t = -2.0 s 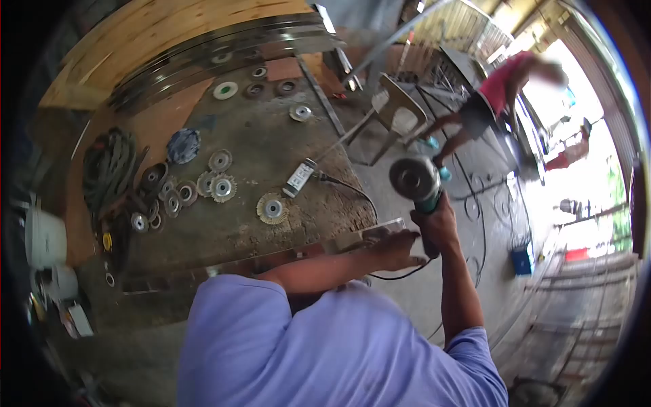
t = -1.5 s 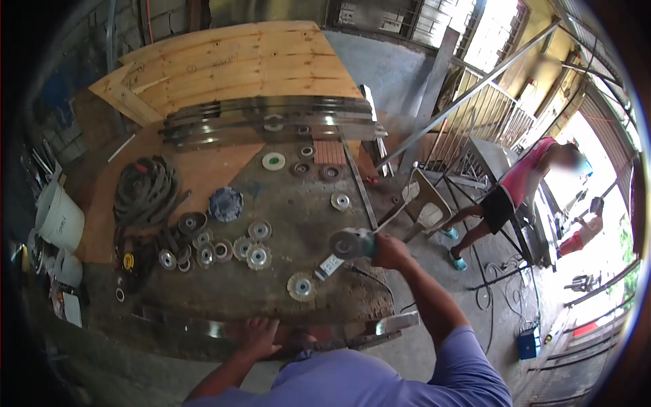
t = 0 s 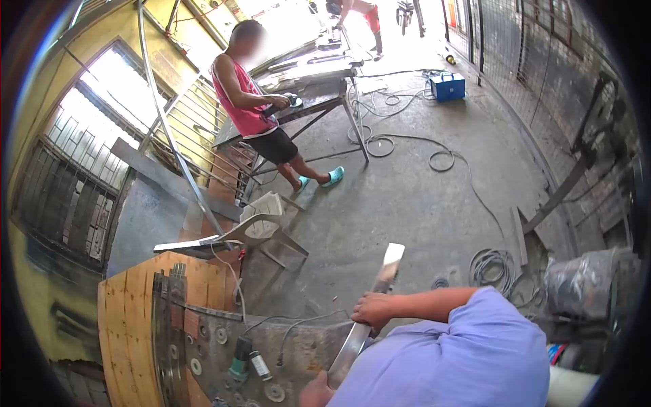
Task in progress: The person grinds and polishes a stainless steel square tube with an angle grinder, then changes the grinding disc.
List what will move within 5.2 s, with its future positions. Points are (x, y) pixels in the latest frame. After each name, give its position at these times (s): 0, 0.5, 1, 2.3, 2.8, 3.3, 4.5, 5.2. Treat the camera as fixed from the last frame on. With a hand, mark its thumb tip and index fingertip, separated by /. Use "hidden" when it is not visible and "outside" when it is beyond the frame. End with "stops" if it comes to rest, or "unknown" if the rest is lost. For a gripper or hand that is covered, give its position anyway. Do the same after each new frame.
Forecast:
stainless steel square tube: (361, 328) (357, 245) (431, 159) (357, 48) (324, 59) (318, 63) hidden hidden
left hand: (342, 388)/(327, 379) (430, 246)/(424, 233) (395, 94)/(401, 87) (339, 129)/(337, 136) (380, 137)/(385, 142) (389, 118)/(395, 125) (463, 178)/(465, 179) (461, 269)/(463, 264)
right hand: (375, 332)/(363, 322) (440, 255)/(424, 236) (466, 193)/(473, 185) (367, 53)/(369, 50) (326, 59)/(326, 57) (323, 64)/(324, 61) (362, 194)/(357, 184) (332, 237)/(329, 232)

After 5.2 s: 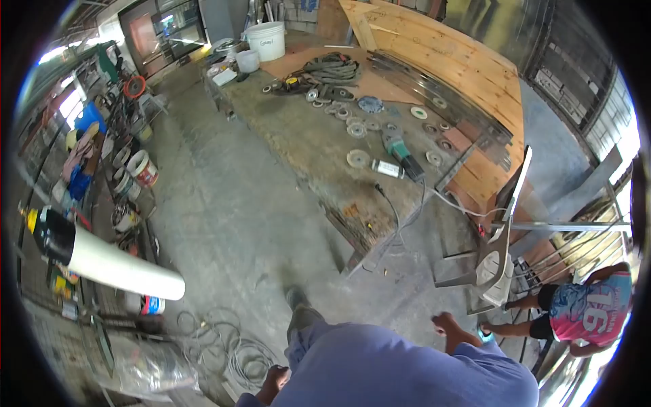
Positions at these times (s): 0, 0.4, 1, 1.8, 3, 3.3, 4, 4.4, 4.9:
stainless steel square tube: hidden hidden hidden (431, 81) outside (336, 23) (321, 152) (320, 146) (328, 126)
left hand: (289, 368)/(289, 373) (238, 225)/(235, 226) (325, 128)/(322, 121) (330, 126)/(326, 117) (321, 3)/outside (286, 50)/(299, 32) (265, 105)/(275, 102) (283, 125)/(302, 116) (304, 127)/(328, 121)
right hand: (428, 321)/(434, 322) (454, 270)/(466, 273) (423, 97)/(436, 99) (431, 86)/(442, 84) outside outside (325, 137)/(325, 152) (321, 147)/(321, 146) (315, 135)/(327, 134)

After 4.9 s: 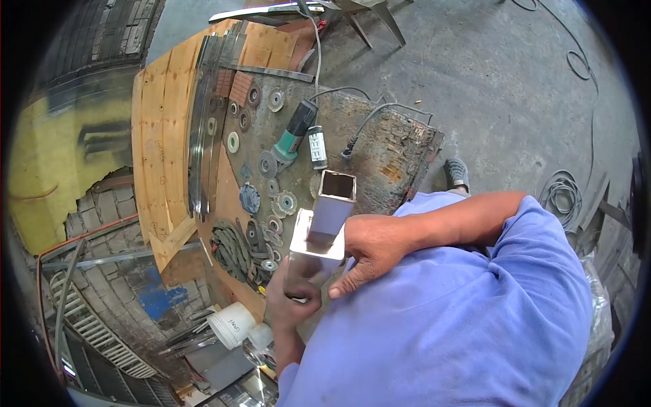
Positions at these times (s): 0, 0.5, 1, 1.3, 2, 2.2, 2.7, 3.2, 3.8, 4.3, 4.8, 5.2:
stainless steel square tube: (308, 267) (302, 266) (305, 263) (302, 263) (308, 250) (322, 231) (343, 225) (354, 207) (326, 248) (326, 261) (340, 263) (337, 270)
left hand: (322, 291)/(299, 264) (303, 300)/(299, 276) (292, 287)/(317, 253) (285, 284)/(316, 250) (289, 261)/(316, 239) (332, 256)/(328, 222) (365, 216)/(352, 197) (364, 213)/(341, 201) (360, 222)/(335, 208) (321, 282)/(308, 271) (330, 286)/(317, 278) (316, 285)/(315, 280)
right hand: (337, 292)/(323, 267) (325, 288)/(318, 261) (326, 281)/(326, 251) (326, 289)/(348, 269) (321, 251)/(325, 235) (340, 211)/(354, 203) (408, 192)/(423, 181) (374, 186)/(384, 163) (380, 213)/(377, 194) (361, 218)/(350, 203) (365, 219)/(354, 199) (364, 225)/(351, 201)

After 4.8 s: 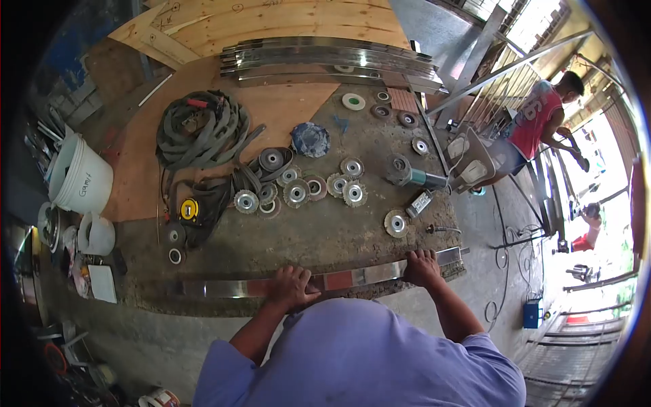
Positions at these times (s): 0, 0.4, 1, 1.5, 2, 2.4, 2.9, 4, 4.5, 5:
teal and black angle grinder: (419, 177) (419, 177) (419, 177) (419, 177) (419, 177) (419, 177) (419, 177) (397, 237) (344, 296) (343, 300)
stainless steel square tube: (325, 282) (312, 284) (305, 283) (490, 271) stops
white polishing disc with green center: (353, 101) (353, 101) (353, 101) (353, 101) (328, 111) (360, 181) (346, 222) (327, 242) stops
gray flap grinding disc: (398, 168) (398, 168) (398, 168) (398, 168) (398, 168) (398, 168) (398, 168) (355, 168) hidden hidden
left hand: (317, 296)/(305, 276) (320, 285)/(303, 276) (316, 274)/(300, 268) (304, 261)/(294, 255) (302, 247)/(295, 241) (349, 183)/(351, 173) (345, 236)/(339, 227) (366, 209)/(331, 173) (354, 255)/(352, 245) (360, 263)/(361, 255)
right hand: (403, 274)/(410, 256) (400, 276)/(408, 255) (395, 256)/(398, 236) (340, 118)/(342, 111) (342, 108)/(339, 111) (385, 167)/(372, 179) (395, 219)/(398, 209) (367, 279)/(376, 233) (385, 292)/(386, 256) (398, 303)/(386, 273)

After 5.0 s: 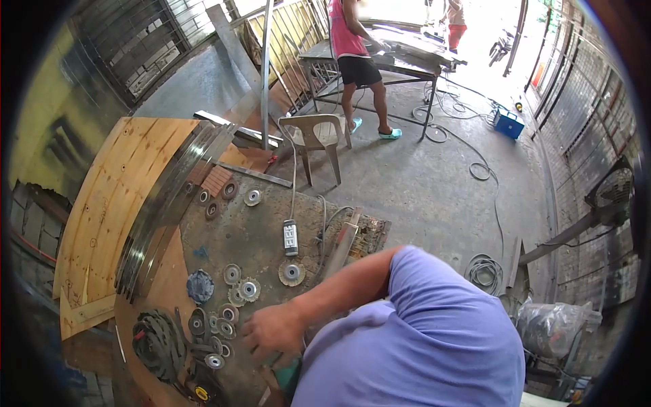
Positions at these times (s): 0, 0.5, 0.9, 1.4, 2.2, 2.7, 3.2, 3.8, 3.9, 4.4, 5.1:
teal and black angle grinder: (287, 376) (288, 370) (291, 376) (297, 370) (294, 373) (286, 368) (283, 365) (280, 384) (280, 386) (231, 362) (250, 334)
gray flap grinding disc: hidden hidden (251, 345) (261, 353) (254, 350) (257, 328) (253, 345) (259, 297) stops
left hand: (269, 348)/(273, 336) (273, 351)/(277, 339) (275, 363)/(277, 348) (270, 360)/(269, 343) (275, 362)/(272, 349) (264, 336)/(268, 326) (252, 341)/(258, 326) (253, 385)/(249, 367) (253, 392)/(248, 374) (239, 377)/(205, 358) (236, 343)/(216, 315)
right hand: (288, 366)/(257, 359) (273, 349)/(258, 335) (268, 359)/(258, 349) (280, 363)/(255, 353) (272, 366)/(249, 351) (265, 351)/(262, 338) (261, 354)/(247, 334) (257, 292)/(268, 289) (273, 304)/(276, 297) (266, 381)/(250, 362) (279, 357)/(251, 330)

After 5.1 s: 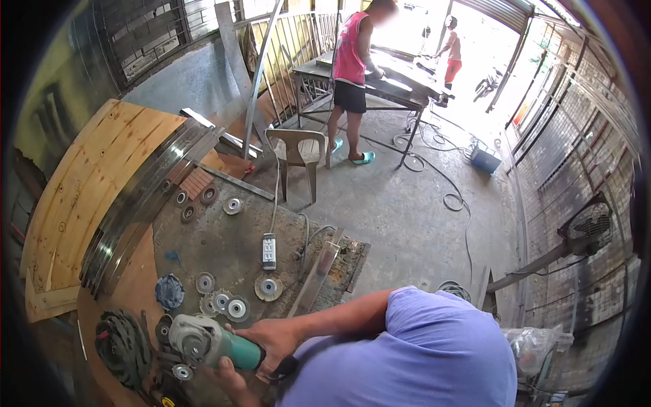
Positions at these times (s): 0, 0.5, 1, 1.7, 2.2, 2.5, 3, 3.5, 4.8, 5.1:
teal and black angle grinder: (237, 350) (228, 348) (221, 328) (228, 323) (262, 292) (294, 300) (262, 312) (250, 309) (233, 325) (233, 344)
white polishing disc with green center: (243, 349) (243, 349) (243, 349) (243, 349) (243, 349) (245, 348) (212, 296) (204, 283) (189, 287) (193, 301)
left hand: (223, 359)/(198, 328) (225, 369)/(185, 329) (216, 338)/(200, 311) (226, 340)/(196, 316) (247, 368)/(237, 363) (237, 347)/(227, 347) (198, 292)/(194, 287) (185, 279)/(182, 278) (176, 311)/(174, 300) (207, 331)/(221, 314)
right hand: (267, 374)/(235, 345) (259, 370)/(226, 340) (246, 348)/(213, 321) (249, 354)/(220, 335) (266, 320)/(265, 301) (298, 324)/(298, 312) (277, 338)/(276, 320) (264, 332)/(266, 320) (239, 349)/(249, 341) (248, 360)/(255, 344)

